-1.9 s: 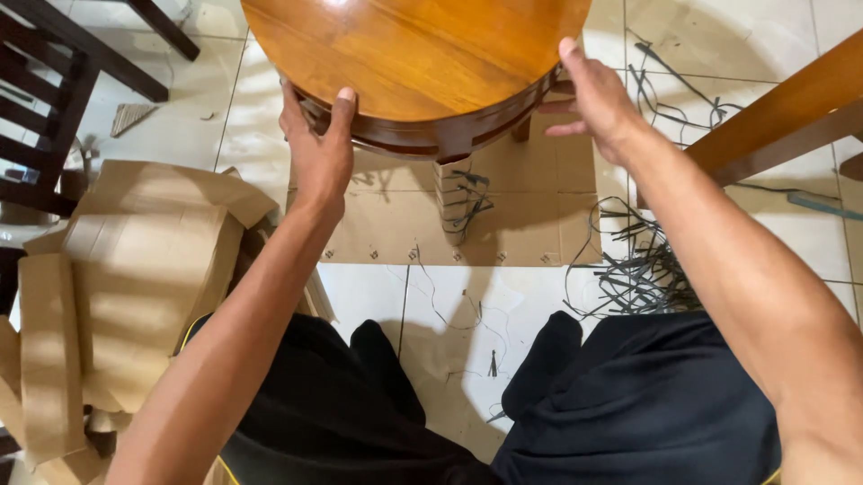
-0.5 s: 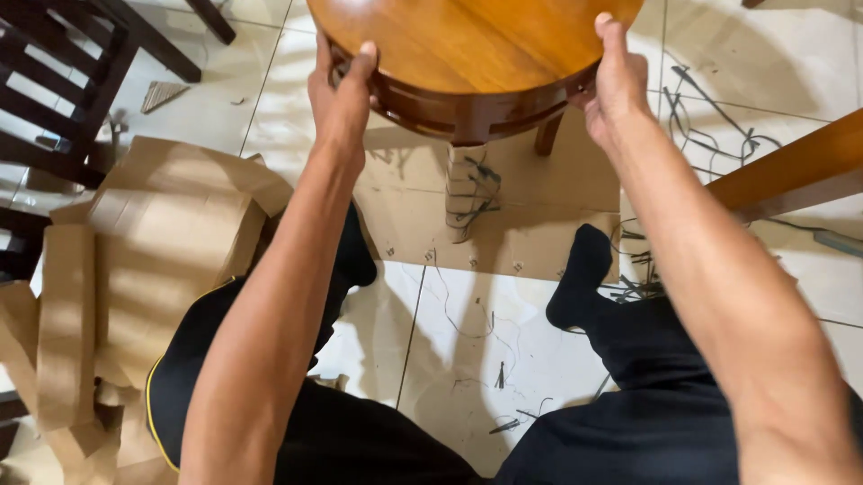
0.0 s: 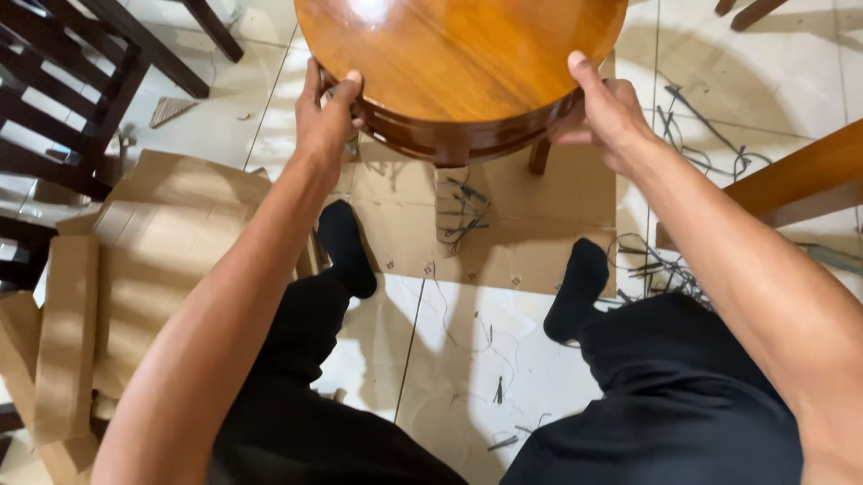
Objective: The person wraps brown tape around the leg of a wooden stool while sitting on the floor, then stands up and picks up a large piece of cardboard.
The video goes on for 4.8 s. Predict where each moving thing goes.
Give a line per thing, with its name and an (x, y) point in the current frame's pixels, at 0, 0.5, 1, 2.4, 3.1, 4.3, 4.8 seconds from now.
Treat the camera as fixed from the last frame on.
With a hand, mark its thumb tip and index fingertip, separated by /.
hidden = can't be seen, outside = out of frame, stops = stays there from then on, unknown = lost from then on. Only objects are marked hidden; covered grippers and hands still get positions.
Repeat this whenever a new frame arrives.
wooden chair with round seat: (461, 61) outside (488, 2) (488, 99) stops
left hand: (354, 78)/(341, 56) (400, 88)/(326, 81) (364, 43)/(320, 21) (350, 184)/(349, 169) (314, 141)/(327, 154) (302, 183)/(316, 177) (445, 290)/(443, 265)
right hand: (574, 59)/(584, 84) outside outside (589, 210)/(602, 206) (602, 213)/(609, 223) (647, 197)/(638, 200) (648, 204)/(639, 206)

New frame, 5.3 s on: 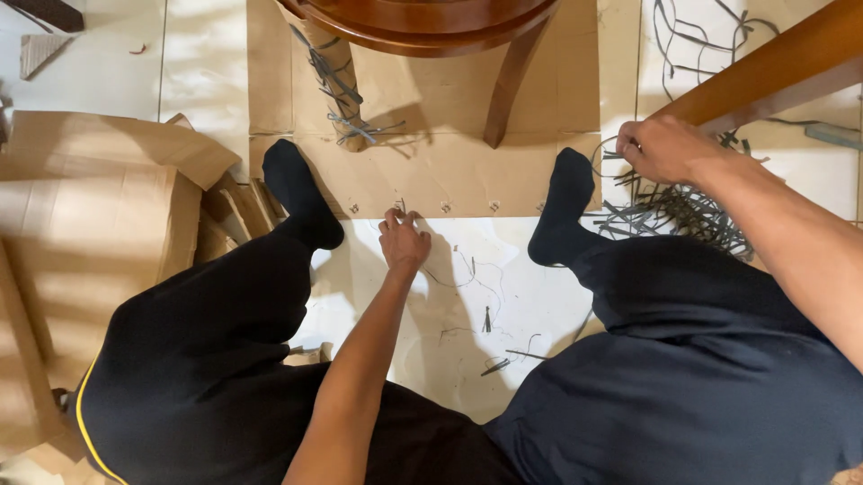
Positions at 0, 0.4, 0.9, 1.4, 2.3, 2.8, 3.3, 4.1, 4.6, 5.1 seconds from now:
narrow folded cardboard sleeve: (19, 344) (19, 344) (19, 344) (19, 344) (19, 344) (19, 344) (19, 344) (19, 344) outside outside
thin piece of string: (442, 279) (442, 280) (516, 220) (618, 152) hidden hidden hidden hidden hidden hidden
left hand: (421, 235)/(415, 217) (429, 242)/(413, 221) (519, 198)/(513, 165) (500, 140)/(490, 97) (409, 270)/(410, 239) (244, 442)/(215, 433) (97, 442)/(89, 455) (139, 360)/(112, 376) (35, 402)/(39, 394) outside
right hand: (629, 146)/(624, 150) (633, 146)/(625, 151) (594, 146)/(590, 149) (569, 114)/(562, 126) (694, 307)/(706, 299) (653, 385)/(638, 368) (769, 359)/(784, 359) (487, 331)/(498, 311) (444, 336)/(442, 315) (499, 371)/(490, 344)

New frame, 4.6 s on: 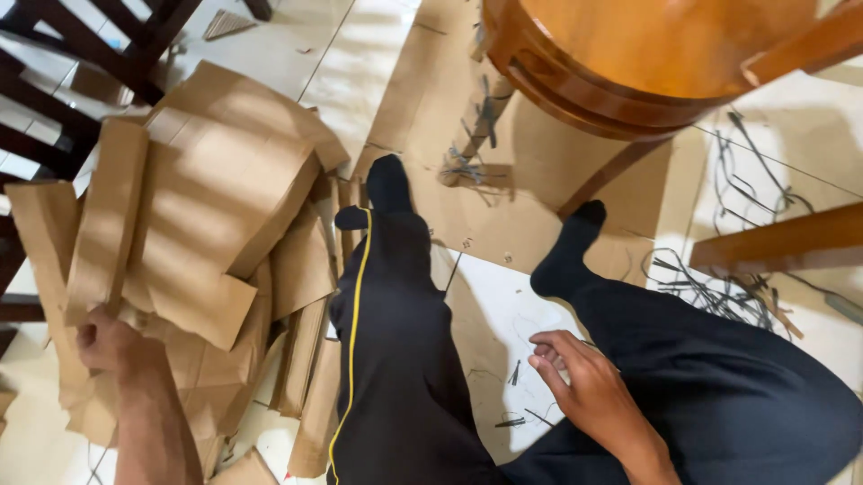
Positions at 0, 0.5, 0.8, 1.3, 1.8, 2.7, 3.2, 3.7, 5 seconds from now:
wooden chair with round seat: (634, 54) (634, 54) (634, 54) (634, 54) (634, 54) (634, 54) (634, 54) (634, 54) (647, 42)
large creased cardboard sheet: (189, 384) (189, 384) (189, 384) (189, 384) (189, 384) (179, 374) hidden hidden outside
narrow folded cardboard sleeve: (108, 222) (226, 308) outside (792, 412) (172, 129) (169, 167) stops
left hand: (89, 309)/(92, 303) (95, 283)/(72, 305) (490, 420)/(495, 473) (716, 375)/(679, 354) (100, 237)/(105, 235) (184, 397)/(185, 428) unknown
right hand: (534, 362)/(533, 345) (624, 388)/(621, 366) (663, 390)/(681, 270) (632, 379)/(640, 299) (583, 337)/(582, 288) (579, 322)/(580, 284) (627, 324)/(625, 280) (730, 75)/(811, 71) (743, 13)/outside

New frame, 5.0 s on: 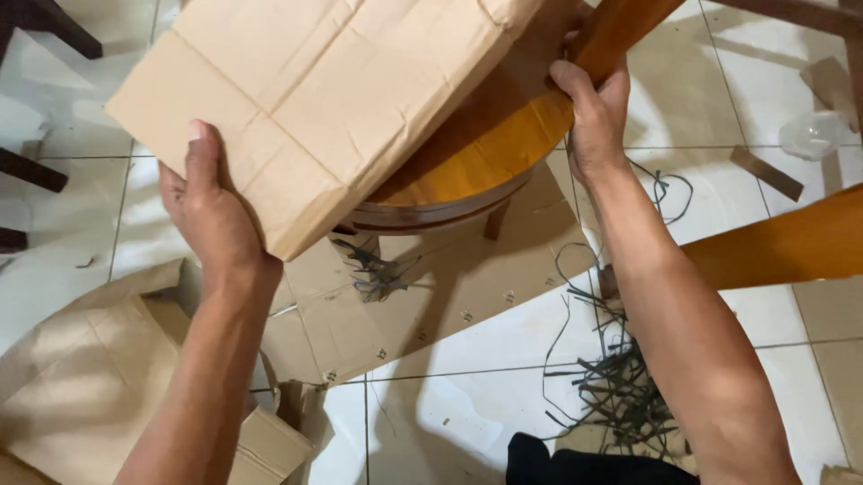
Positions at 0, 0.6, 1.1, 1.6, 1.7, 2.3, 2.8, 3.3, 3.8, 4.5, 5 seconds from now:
wooden chair with round seat: (472, 128) (459, 114) (325, 202) (325, 202) (325, 202) (325, 202) (325, 202) (325, 202) (325, 202) (332, 193) (350, 185)
large creased cardboard sheet: (344, 94) (375, 77) (430, 98) outside outside hidden outside outside outside outside outside
left hand: (197, 138)/(197, 124) (204, 173)/(196, 167) (303, 302)/(308, 297) (134, 416)/(271, 365) (191, 387)/(282, 369) outside/(445, 59) (322, 118)/(301, 127) (66, 261)/(68, 241) outside outside outside
right hand: (561, 73)/(569, 37) (558, 97)/(590, 66) (535, 177)/(504, 167) (618, 110)/(554, 134) (695, 63)/(584, 108) outside outside outside outside outside outside

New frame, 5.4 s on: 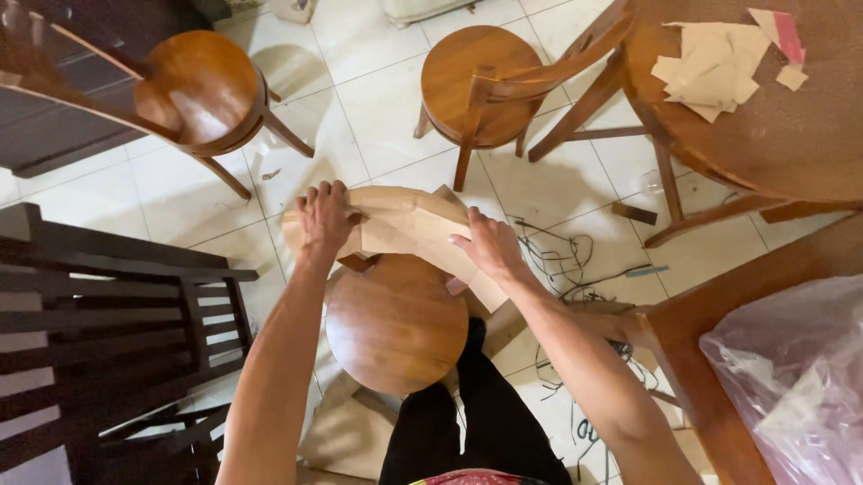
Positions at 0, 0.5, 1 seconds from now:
wooden chair with round seat: (398, 310) (386, 327) (387, 331)
large creased cardboard sheet: (405, 232) (389, 244) (381, 245)
left hand: (361, 221)/(344, 195) (348, 238)/(330, 214) (345, 240)/(326, 215)
right hand: (453, 241)/(469, 221) (441, 254)/(463, 243) (436, 257)/(461, 244)

